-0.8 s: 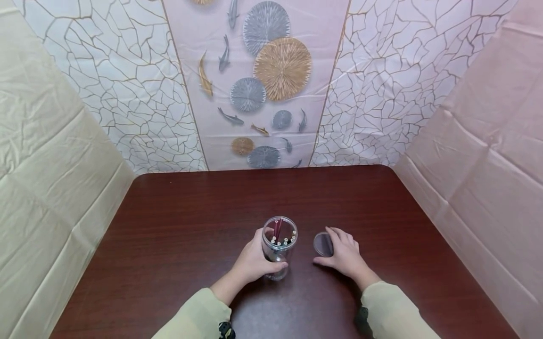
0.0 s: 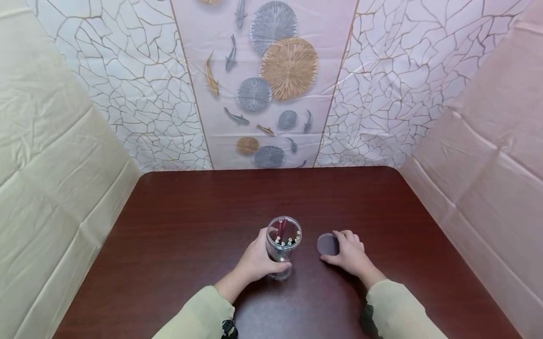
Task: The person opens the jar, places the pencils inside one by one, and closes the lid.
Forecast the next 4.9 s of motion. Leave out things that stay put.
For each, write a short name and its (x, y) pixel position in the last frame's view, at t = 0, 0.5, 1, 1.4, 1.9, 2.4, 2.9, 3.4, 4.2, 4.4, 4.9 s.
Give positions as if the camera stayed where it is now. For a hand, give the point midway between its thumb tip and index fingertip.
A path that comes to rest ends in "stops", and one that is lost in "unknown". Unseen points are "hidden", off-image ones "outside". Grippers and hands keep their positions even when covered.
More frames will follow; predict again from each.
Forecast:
round translucent lid: (330, 245) (327, 225) (318, 215) (304, 221) (289, 229) (283, 231) (284, 231) (284, 230) stops
right hand: (333, 241) (329, 224) (318, 212) (304, 218) (289, 227) (284, 231) (291, 227) (283, 228) (289, 224) (289, 225) (284, 232)

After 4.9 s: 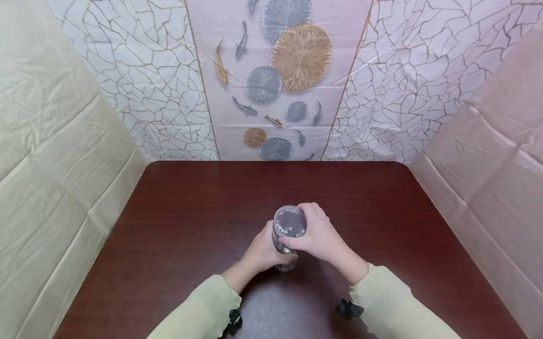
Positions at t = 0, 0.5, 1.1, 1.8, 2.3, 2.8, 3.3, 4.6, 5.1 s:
right hand: (292, 226) (292, 222) (297, 215) (296, 221) (298, 219) (292, 220) (293, 217) stops

